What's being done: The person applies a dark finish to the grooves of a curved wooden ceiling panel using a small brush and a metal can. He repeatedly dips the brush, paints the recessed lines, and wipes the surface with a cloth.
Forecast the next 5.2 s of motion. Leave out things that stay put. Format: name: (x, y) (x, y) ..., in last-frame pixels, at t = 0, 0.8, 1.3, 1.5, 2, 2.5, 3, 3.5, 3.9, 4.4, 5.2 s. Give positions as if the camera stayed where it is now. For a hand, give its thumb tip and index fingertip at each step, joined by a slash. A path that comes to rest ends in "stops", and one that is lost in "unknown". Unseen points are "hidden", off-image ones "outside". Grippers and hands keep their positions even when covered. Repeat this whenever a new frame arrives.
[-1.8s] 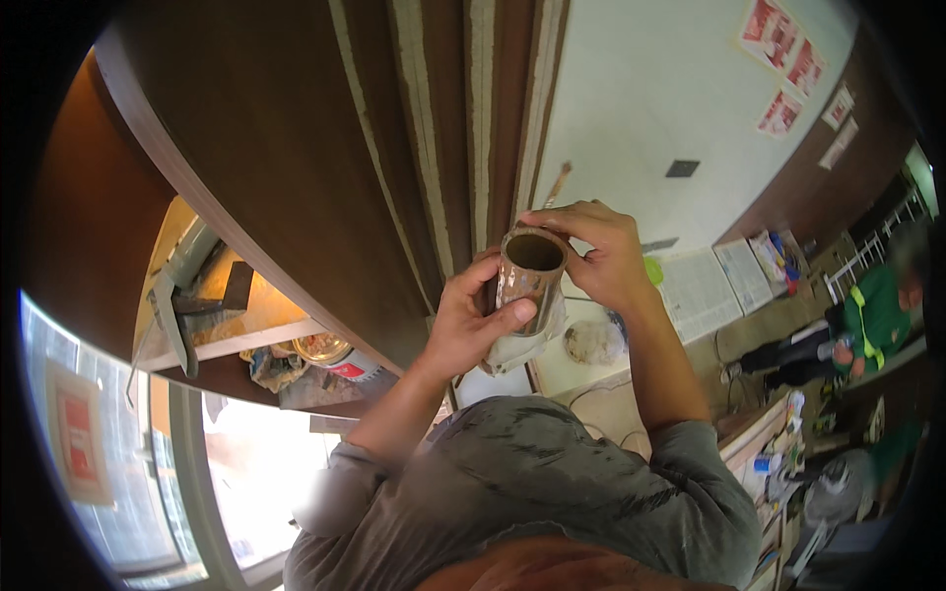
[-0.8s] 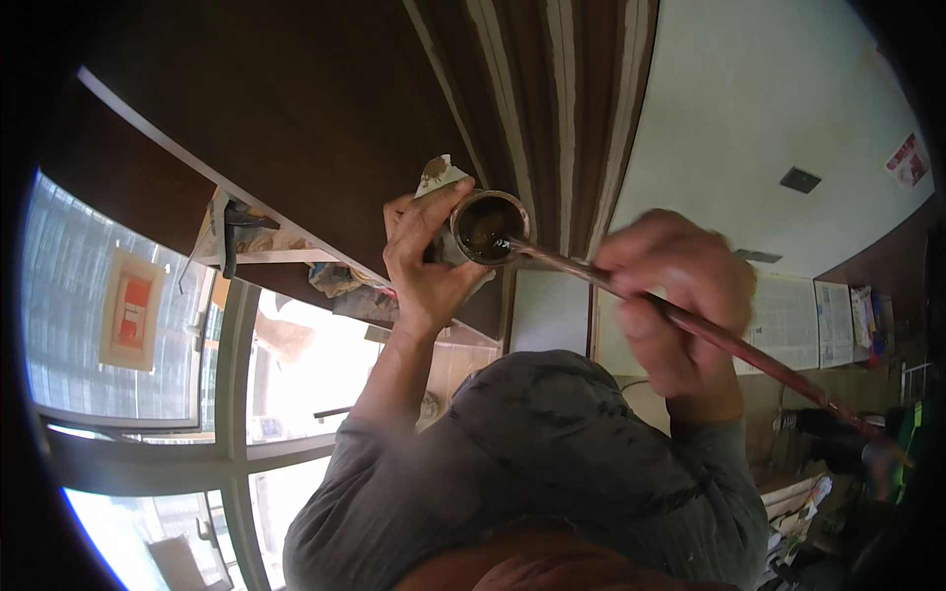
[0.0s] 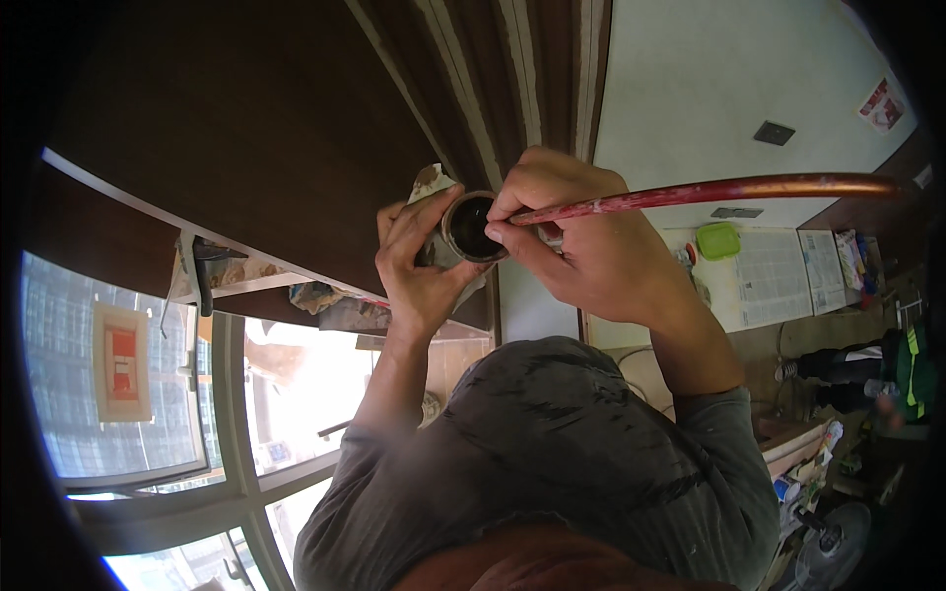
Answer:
small metal can: (475, 228) (381, 269) (313, 316) (326, 329) (326, 324) (330, 325) (328, 323) (334, 327) (333, 323) (328, 318) (484, 245)
thin red-handled paintbrush: (658, 197) (650, 44) outside outside outside outside outside outside outside outside (519, 211)
stained white cloth: (430, 189) (363, 226) (320, 259) (325, 259) (320, 253) (321, 254) (320, 251) (327, 255) (324, 252) (323, 250) (535, 316)
left hand: (499, 251)/(459, 191) (435, 305)/(374, 246) (318, 335)/(305, 274) (352, 342)/(313, 282) (390, 356)/(312, 270) (354, 284)/(316, 264) (349, 283)/(315, 264) (350, 271)/(319, 262) (346, 266)/(319, 261) (358, 303)/(323, 272) (507, 310)/(445, 187)
right hand: (505, 230)/(515, 218) (596, 34)/(565, 20) outside outside outside outside outside outside outside outside (485, 218)/(472, 195)

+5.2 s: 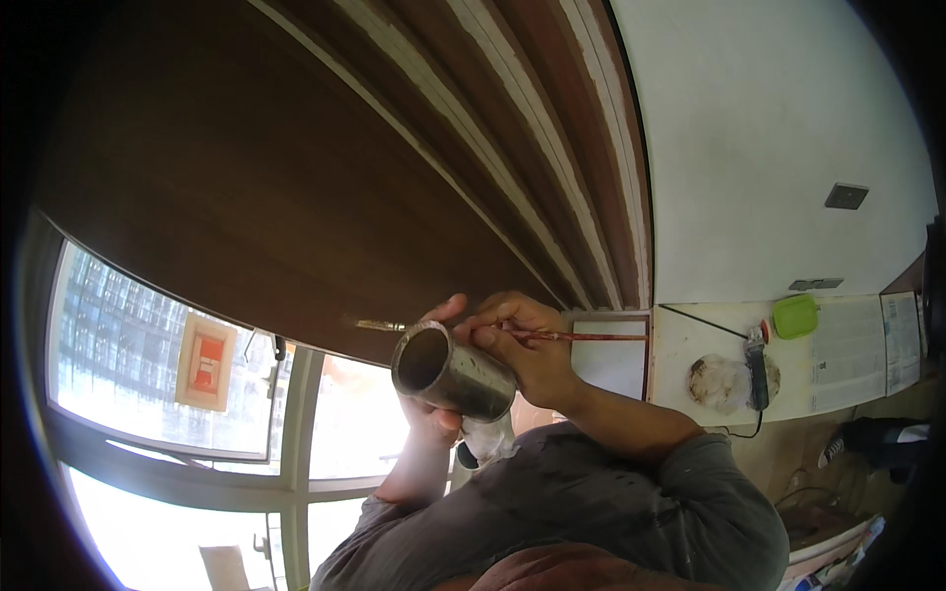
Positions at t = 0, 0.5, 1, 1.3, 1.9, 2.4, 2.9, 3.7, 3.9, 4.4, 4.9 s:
small metal can: (454, 372) (389, 387) (300, 426) (307, 430) (307, 426) (309, 425) (308, 429) (383, 442) (425, 412) (453, 389) (469, 383)
thin red-handled paintbrush: (510, 332) (423, 353) (336, 396) (335, 405) (324, 405) (326, 406) (326, 409) (424, 433) (389, 337) (431, 334) (462, 310)
stained white cloth: (485, 434) (479, 408) (475, 127) (424, 59) (406, 51) (413, 52) (411, 58) (434, 294) (459, 343) (504, 423) (475, 447)
left hand: (444, 432)/(443, 311) (377, 441)/(353, 328) (291, 464)/(267, 383) (309, 464)/(278, 395) (310, 456)/(284, 395) (312, 455)/(288, 397) (313, 460)/(292, 400) (398, 485)/(390, 395) (421, 467)/(446, 362) (434, 444)/(464, 328) (459, 438)/(492, 335)
right hand: (476, 339)/(469, 317) (470, 368)/(455, 333) (440, 94)/(438, 74) (349, 27)/(359, 19) (340, 19)/(344, 16) (332, 11)/(338, 6) (341, 13)/(346, 9) (413, 260)/(393, 238) (459, 331)/(450, 309) (501, 390)/(494, 368) (495, 398)/(500, 375)

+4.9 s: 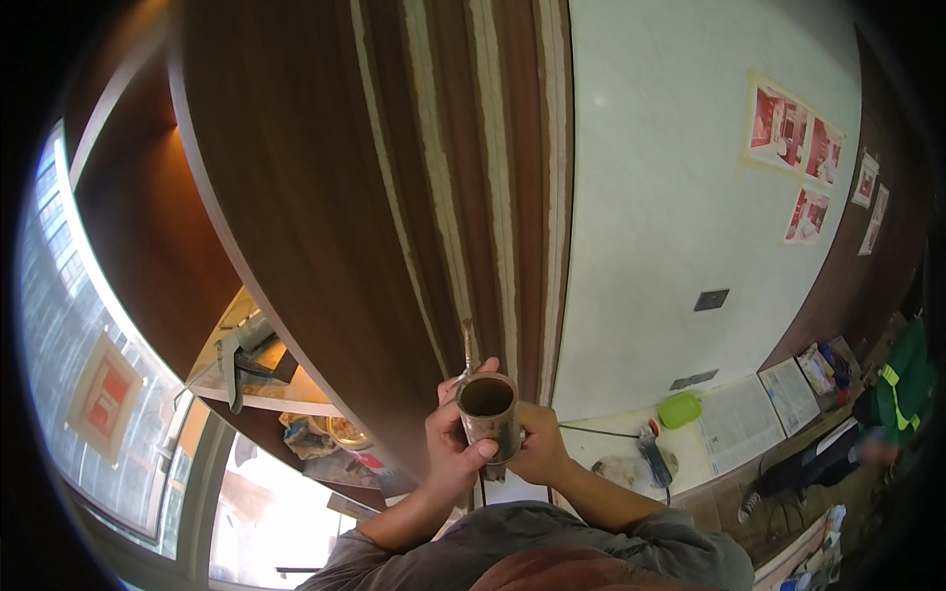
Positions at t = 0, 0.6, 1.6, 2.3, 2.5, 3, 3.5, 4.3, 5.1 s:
small metal can: (489, 414) (465, 393) (486, 413) (498, 407) (497, 407) (439, 407) (354, 400) stops
thin red-handled paintbrush: (471, 366) (653, 340) (624, 404) (618, 403) (618, 405) (700, 188) outside hidden hidden
stained white cloth: (495, 470) (421, 374) (450, 425) (459, 418) (458, 419) hidden hidden (372, 382) (374, 378)
left hand: (495, 451)/(497, 384) (476, 401)/(452, 355) (486, 432)/(478, 380) (495, 426)/(486, 375) (493, 426)/(484, 375) (467, 435)/(425, 382) (380, 430)/(347, 403) (386, 437)/(328, 403) (390, 430)/(337, 396)
right hand: (484, 448)/(488, 427) (680, 390)/(658, 348) (523, 421)/(522, 417) (534, 415)/(533, 404) (532, 414)/(531, 404) (705, 184)/(689, 179) outside outside outside

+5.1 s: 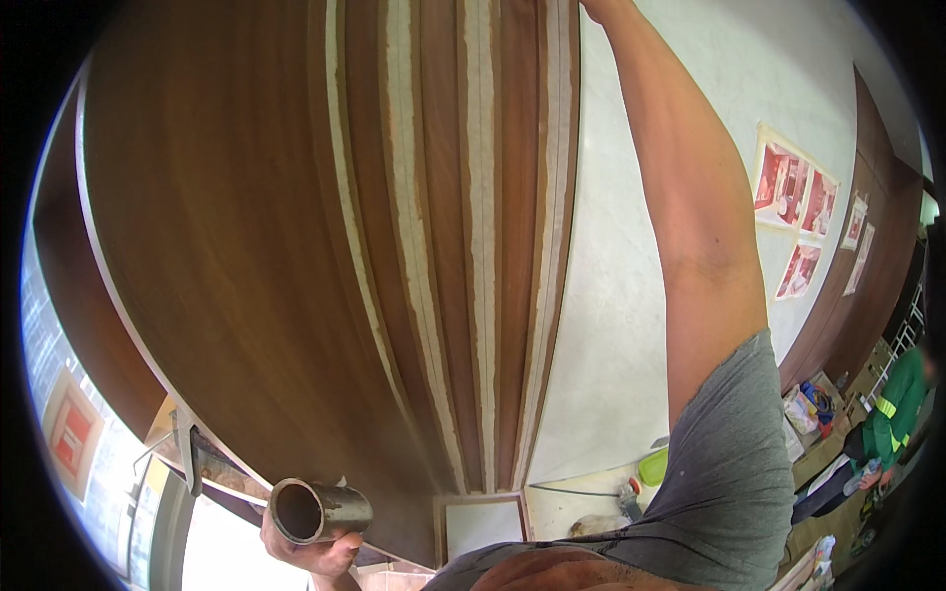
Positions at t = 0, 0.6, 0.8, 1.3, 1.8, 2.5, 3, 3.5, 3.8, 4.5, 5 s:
small metal can: (321, 511) (324, 511) (324, 512) (325, 509) (325, 510) (326, 509) (325, 510) (325, 511) (325, 511) (323, 502) (480, 450)
stained white cloth: (340, 482) (341, 483) (342, 481) (343, 482) (343, 482) (344, 481) (343, 483) (344, 483) (344, 484) (405, 489) (461, 489)
left hand: (362, 544)/(301, 493) (361, 541)/(302, 495) (365, 544)/(301, 494) (364, 542)/(304, 499) (362, 543)/(309, 495) (369, 543)/(300, 499) (363, 546)/(303, 495) (367, 545)/(303, 499) (369, 545)/(305, 505) (365, 530)/(314, 496) (499, 465)/(468, 427)
right hand: outside outside outside outside outside outside outside outside outside outside (711, 369)/(708, 359)

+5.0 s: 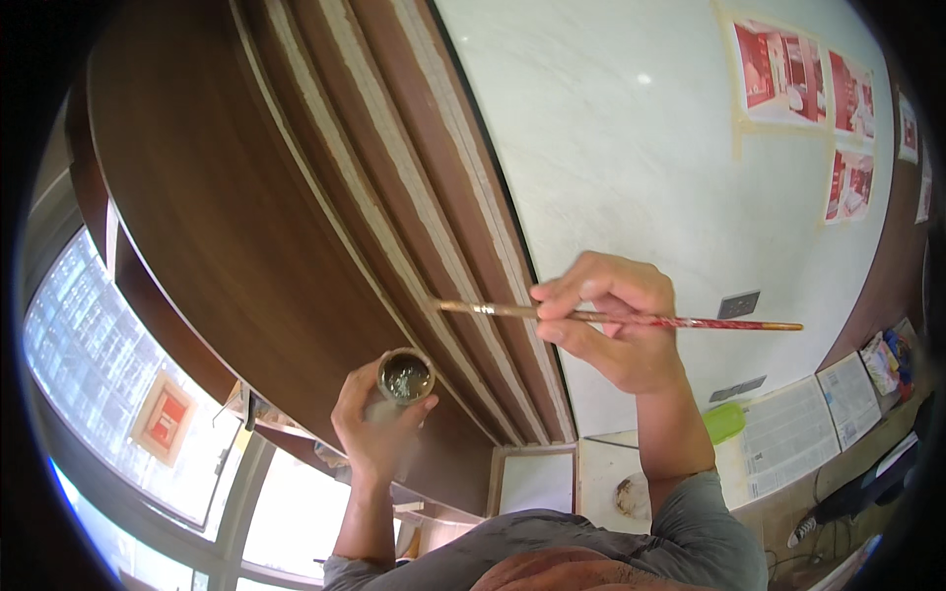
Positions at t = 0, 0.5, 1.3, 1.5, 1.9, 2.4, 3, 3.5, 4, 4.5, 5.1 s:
small metal can: (404, 384) (475, 367) (440, 378) (385, 375) (314, 417) (314, 430) stops
thin red-handled paintbrush: (621, 318) (690, 387) (558, 431) (517, 343) outside hidden hidden hidden hidden hidden hidden
stained white cloth: (384, 414) (439, 407) (405, 410) (363, 411) hidden hidden hidden hidden hidden hidden hidden
left hand: (425, 400)/(391, 364) (482, 382)/(445, 334) (442, 392)/(410, 351) (398, 395)/(362, 361) (344, 430)/(303, 399) (339, 444)/(302, 405) stops
right hand: (552, 315)/(548, 302) (671, 392)/(675, 379) (485, 402)/(470, 394) (457, 343)/(444, 334) outside outside outside outside outside outside (376, 8)/(384, 8)

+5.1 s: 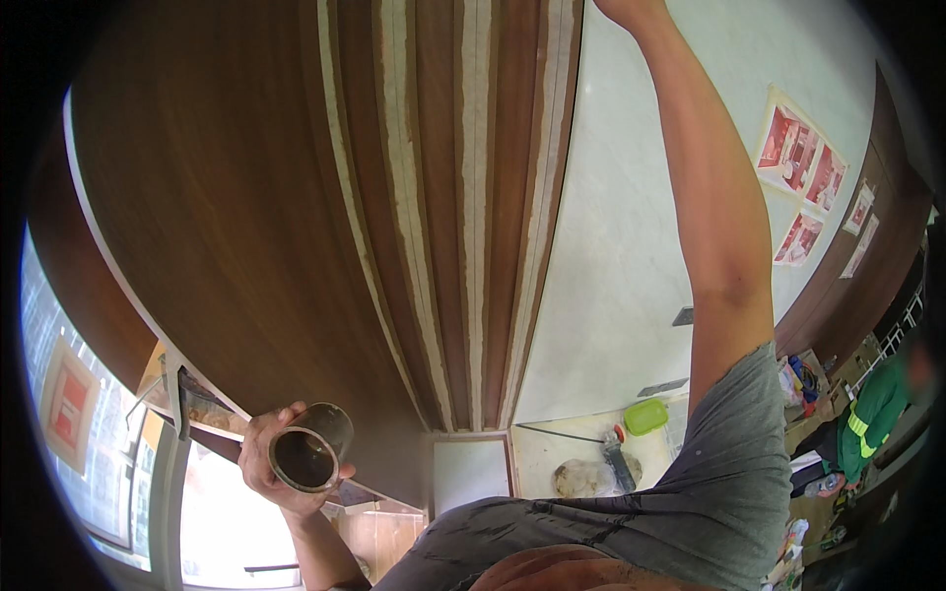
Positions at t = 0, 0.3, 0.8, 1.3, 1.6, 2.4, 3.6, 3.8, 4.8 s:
small metal can: (310, 448) (309, 448) (310, 448) (311, 447) (311, 448) (310, 443) (500, 425) (452, 477) outside
thin red-handled paintbrush: hidden hidden hidden hidden hidden hidden (537, 390) (493, 416) (310, 580)
stained white cloth: hidden hidden hidden hidden hidden hidden (535, 449) (537, 422) outside
left hand: (353, 468)/(285, 410) (353, 469)/(286, 412) (355, 468)/(290, 415) (355, 467)/(293, 416) (355, 468)/(293, 416) (352, 466)/(291, 414) (544, 448)/(432, 388) (510, 529)/(351, 443) outside
right hand: outside outside outside outside outside outside (532, 463)/(478, 412) (540, 433)/(504, 389) outside

